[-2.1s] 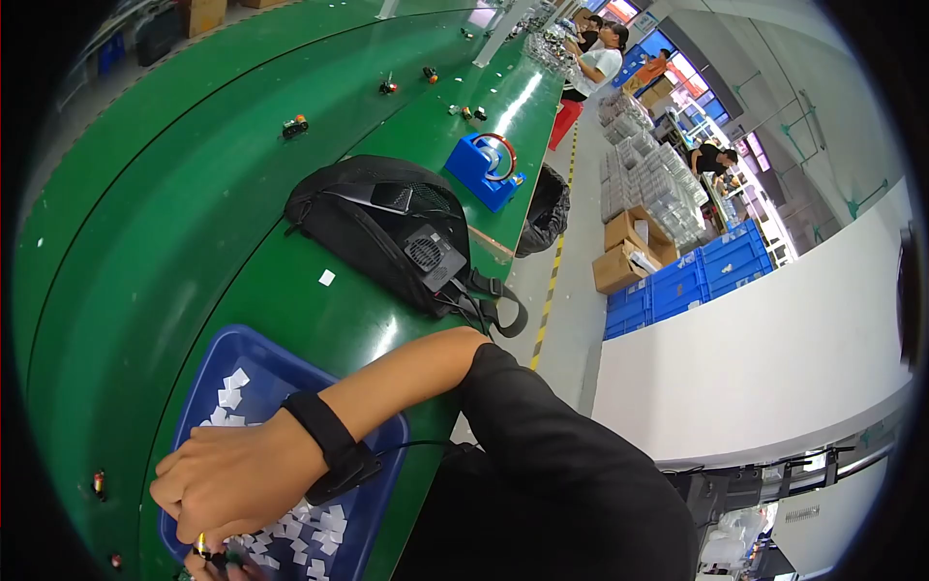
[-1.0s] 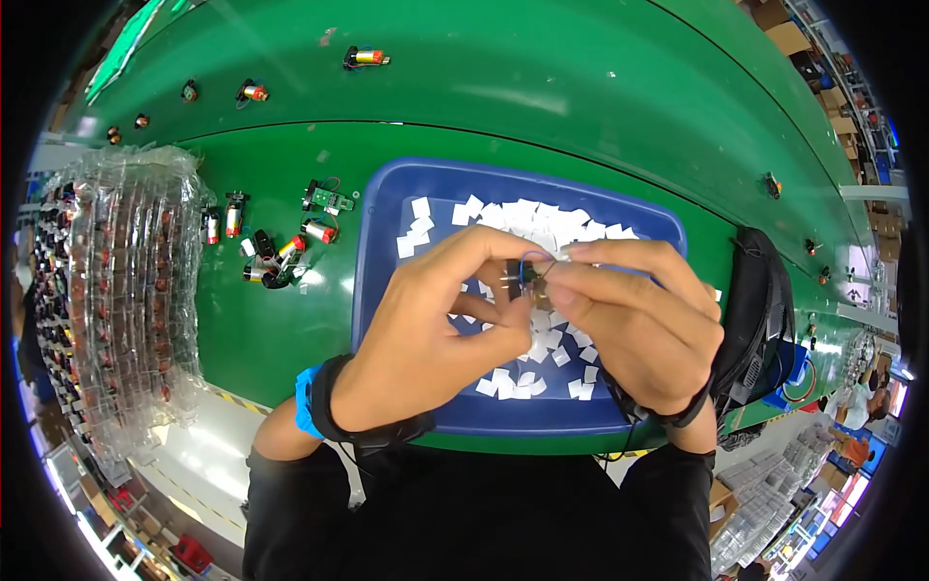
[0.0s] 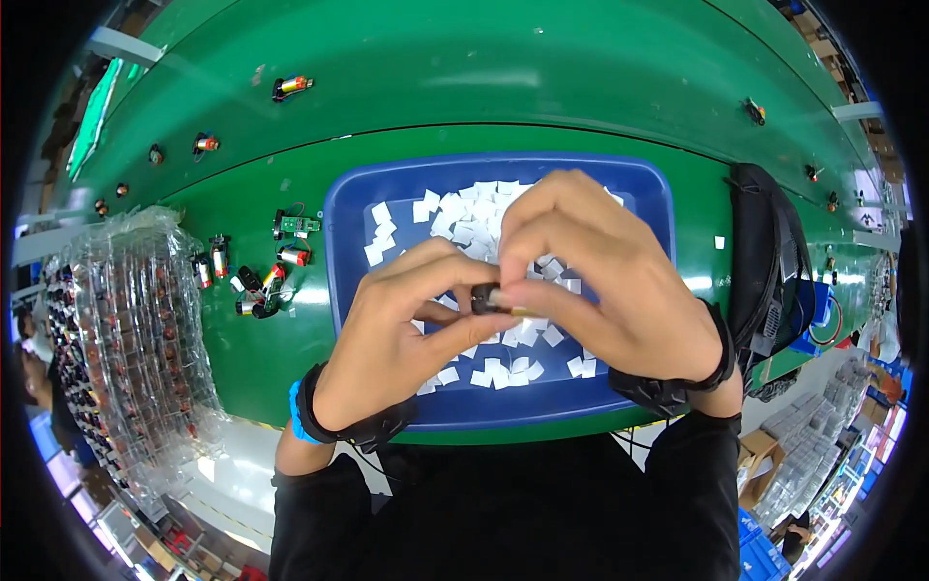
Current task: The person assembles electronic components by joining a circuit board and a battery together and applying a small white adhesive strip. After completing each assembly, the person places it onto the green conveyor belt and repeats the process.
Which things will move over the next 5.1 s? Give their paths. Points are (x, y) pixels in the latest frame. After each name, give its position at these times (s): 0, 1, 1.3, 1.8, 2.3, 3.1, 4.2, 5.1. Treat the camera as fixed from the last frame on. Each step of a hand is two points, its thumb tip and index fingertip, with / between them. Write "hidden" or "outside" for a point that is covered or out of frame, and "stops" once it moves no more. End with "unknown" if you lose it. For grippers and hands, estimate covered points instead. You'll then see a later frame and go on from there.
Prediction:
battery and circuit board assembly: (496, 301) (462, 328) (454, 322) (468, 336) (277, 85) stops
battery and circuit board assembly: (295, 240) (295, 240) (295, 240) (295, 240) (295, 240) (478, 266) (396, 238) (479, 293)
left hand: (504, 327)/(511, 279) (477, 340)/(458, 277) (470, 352)/(472, 306) (487, 352)/(471, 329) (315, 87)/(293, 84) (432, 280)/(427, 249) (384, 238)/(384, 241) (450, 285)/(462, 275)
right hand: (517, 299)/(522, 270) (502, 343)/(511, 296) (502, 351)/(483, 303) (513, 369)/(476, 306) (542, 258)/(574, 217) (515, 288)/(514, 237) (495, 314)/(509, 279) (504, 332)/(500, 285)

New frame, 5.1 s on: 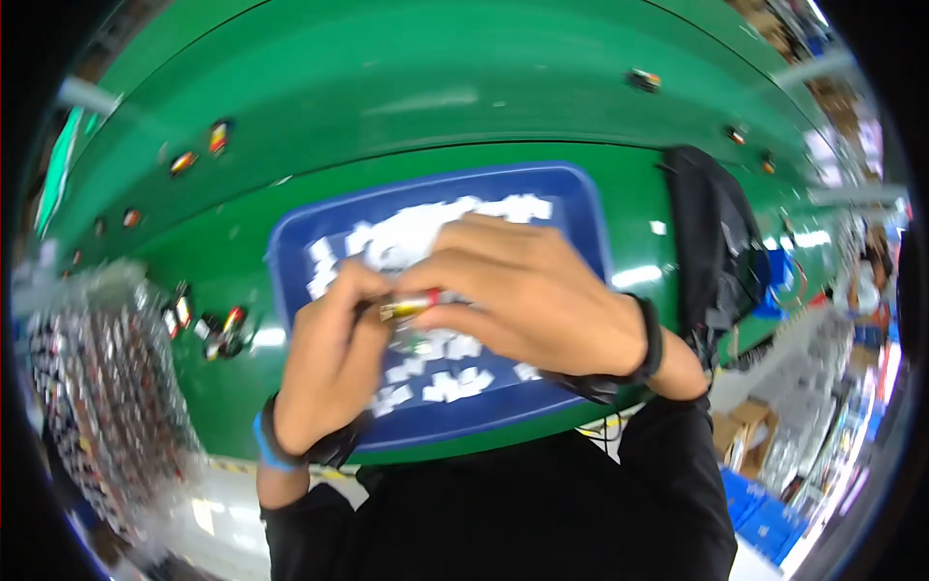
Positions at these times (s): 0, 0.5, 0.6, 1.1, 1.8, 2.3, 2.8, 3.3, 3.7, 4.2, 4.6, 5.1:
battery and circuit board assembly: (409, 309) (418, 294) (396, 298) (383, 288) (364, 286) (316, 288) (338, 259) (261, 195) (202, 142) stops
battery and circuit board assembly: (232, 327) (232, 327) (232, 327) (232, 327) (232, 327) (232, 327) (232, 327) (232, 327) (232, 327) (326, 306) (420, 209) (375, 240)
left hand: (380, 305)/(389, 294) (400, 318)/(397, 248) (396, 323)/(397, 252) (396, 305)/(412, 242) (378, 305)/(369, 247) (318, 284)/(303, 242) (308, 260)/(289, 219) (283, 109)/(288, 113) (199, 293)/(188, 280) (303, 342)/(285, 324) (406, 292)/(403, 286) (373, 283)/(388, 251)
right hand: (428, 341)/(415, 299) (453, 317)/(424, 288) (447, 322)/(418, 296) (452, 308)/(421, 298) (425, 307)/(432, 258) (374, 293)/(397, 293) (389, 266)/(410, 285) (407, 274)/(435, 246) (474, 221)/(502, 209) (408, 327)/(412, 296) (473, 229)/(468, 213) (443, 264)/(434, 244)

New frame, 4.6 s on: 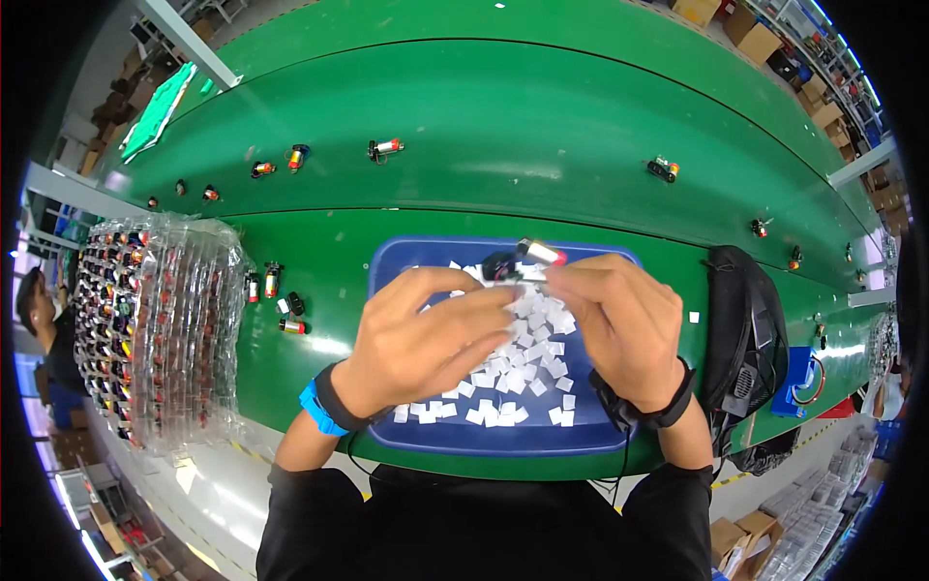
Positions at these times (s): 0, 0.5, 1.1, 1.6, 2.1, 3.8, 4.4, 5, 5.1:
battery and circuit board assembly: (523, 263) (475, 278) (516, 309) (486, 319) (479, 315) (482, 309) (483, 318) (318, 159) (318, 159)
left hand: (493, 325)/(497, 316) (470, 309)/(486, 290) (489, 335)/(499, 308) (484, 307)/(507, 298) (500, 338)/(516, 299) (483, 331)/(478, 285) (484, 329)/(492, 305) (343, 173)/(332, 163) (306, 229)/(296, 213)
right hand: (559, 287)/(559, 274) (527, 311)/(526, 292) (531, 324)/(528, 286) (525, 343)/(518, 333) (521, 331)/(513, 319) (514, 328)/(511, 306) (505, 340)/(489, 300) (524, 338)/(513, 268) (530, 334)/(520, 265)

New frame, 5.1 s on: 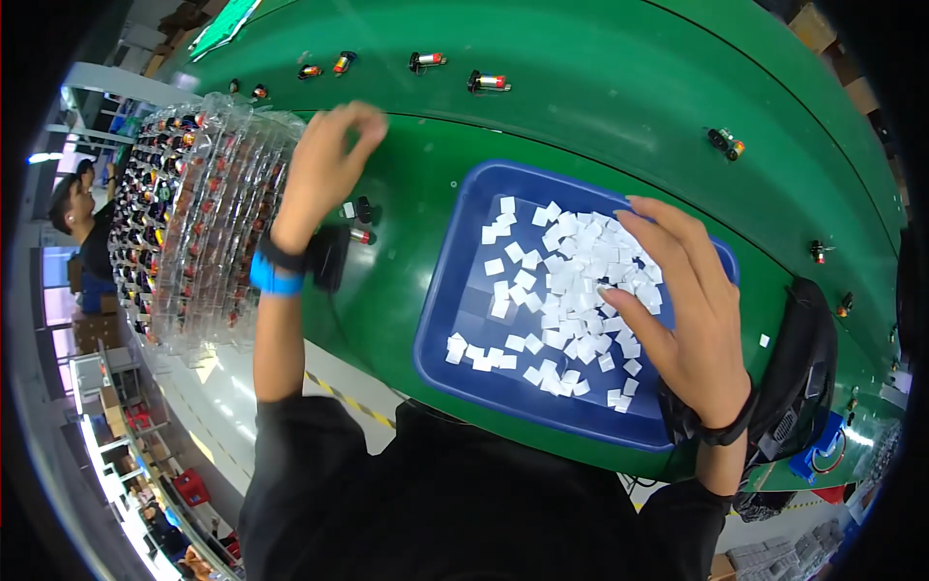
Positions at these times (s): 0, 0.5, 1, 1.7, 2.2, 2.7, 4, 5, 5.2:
battery and circuit board assembly: (360, 225) (447, 195) (608, 215) (613, 218) (593, 215) (580, 224) (598, 225) (603, 224) (596, 228)
left hand: (384, 136)/(374, 118) (425, 198)/(402, 196) (596, 263)/(571, 259) (597, 252)/(585, 223) (567, 248)/(595, 223) (566, 241)/(587, 218) (566, 243)/(589, 219) (575, 245)/(582, 213) (582, 232)/(588, 206)
right hand: (617, 295)/(629, 220) (586, 317)/(598, 258) (611, 270)/(620, 241) (620, 258)/(639, 243) (609, 275)/(625, 259) (614, 276)/(620, 262) (604, 270)/(624, 261) (630, 262)/(649, 249) (623, 264)/(642, 250)

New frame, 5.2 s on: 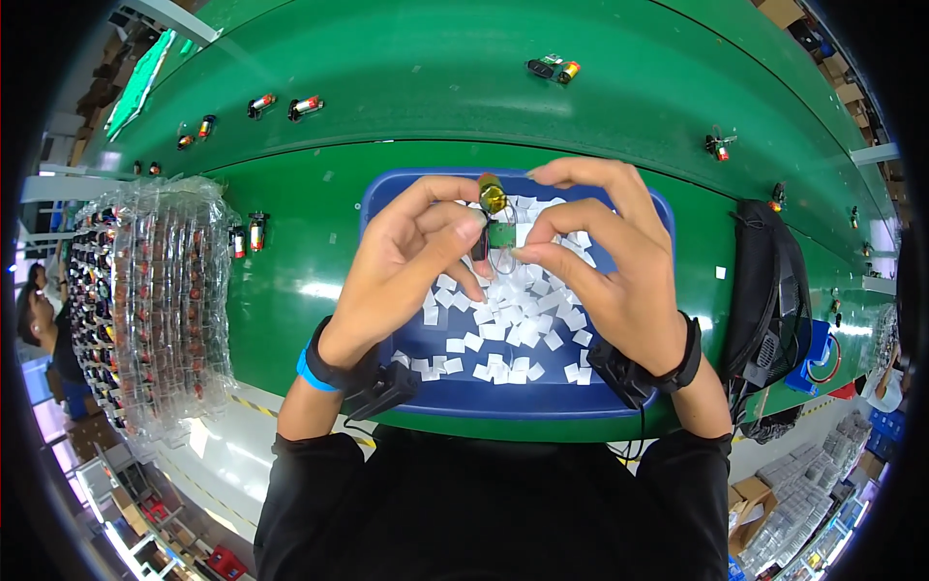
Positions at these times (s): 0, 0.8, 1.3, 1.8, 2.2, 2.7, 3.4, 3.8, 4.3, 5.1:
battery and circuit board assembly: (493, 216) (516, 256) (522, 262) (487, 258) (488, 253) (499, 244) (510, 260) (507, 256) (504, 249) (509, 257)
left hand: (481, 224)/(489, 194) (493, 254)/(491, 250) (499, 279)/(504, 232) (491, 263)/(513, 235) (510, 283)/(523, 236) (490, 278)/(491, 217) (511, 288)/(513, 227) (505, 279)/(508, 231) (504, 281)/(496, 232) (510, 289)/(498, 233)
right hand: (535, 245)/(550, 225) (532, 276)/(520, 235) (553, 283)/(540, 246) (545, 293)/(533, 276) (548, 273)/(534, 259) (520, 290)/(542, 255) (523, 275)/(535, 291) (516, 274)/(520, 287) (520, 269)/(520, 275) (527, 279)/(520, 277)

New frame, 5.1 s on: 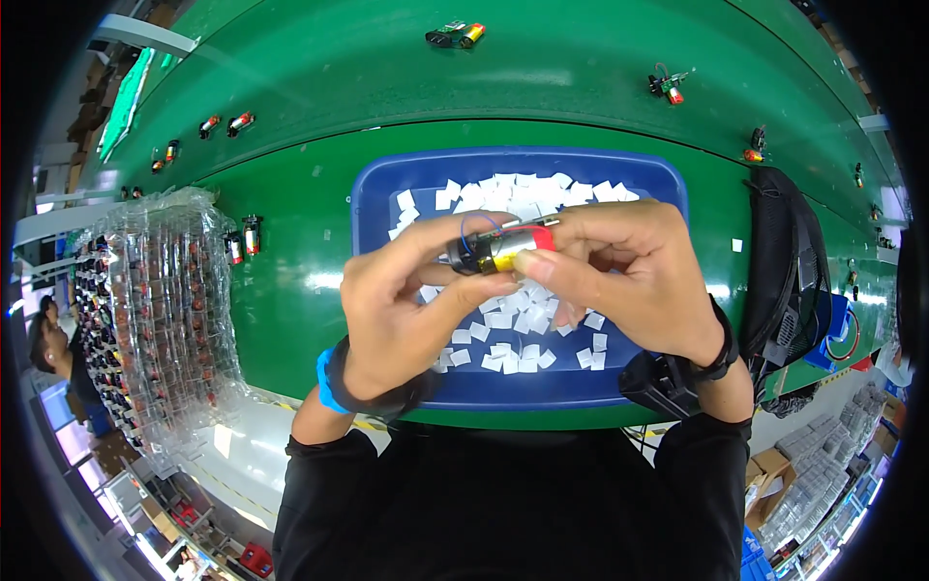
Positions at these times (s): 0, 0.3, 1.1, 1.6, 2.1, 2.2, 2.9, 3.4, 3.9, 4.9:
battery and circuit board assembly: (501, 248) (496, 242) (499, 249) (501, 224) (503, 242) (497, 255) (484, 266) (336, 77) stops
battery and circuit board assembly: (454, 35) (454, 35) (454, 35) (454, 35) (454, 35) (454, 35) (454, 35) (454, 35) (459, 90) (492, 208)
left hand: (510, 277)/(492, 218) (498, 266)/(473, 204) (515, 273)/(507, 217) (482, 243)/(494, 221) (482, 248)/(497, 245) (470, 249)/(490, 243) (500, 256)/(502, 261) (361, 46)/(328, 52) (459, 99)/(449, 52) (475, 232)/(475, 199)
right hand: (526, 268)/(520, 265) (525, 260)/(515, 252) (517, 255)/(533, 279) (524, 269)/(532, 247) (532, 272)/(525, 254) (534, 290)/(528, 269) (539, 296)/(526, 244) (547, 243)/(544, 193) (558, 194)/(567, 115) (562, 237)/(543, 195)

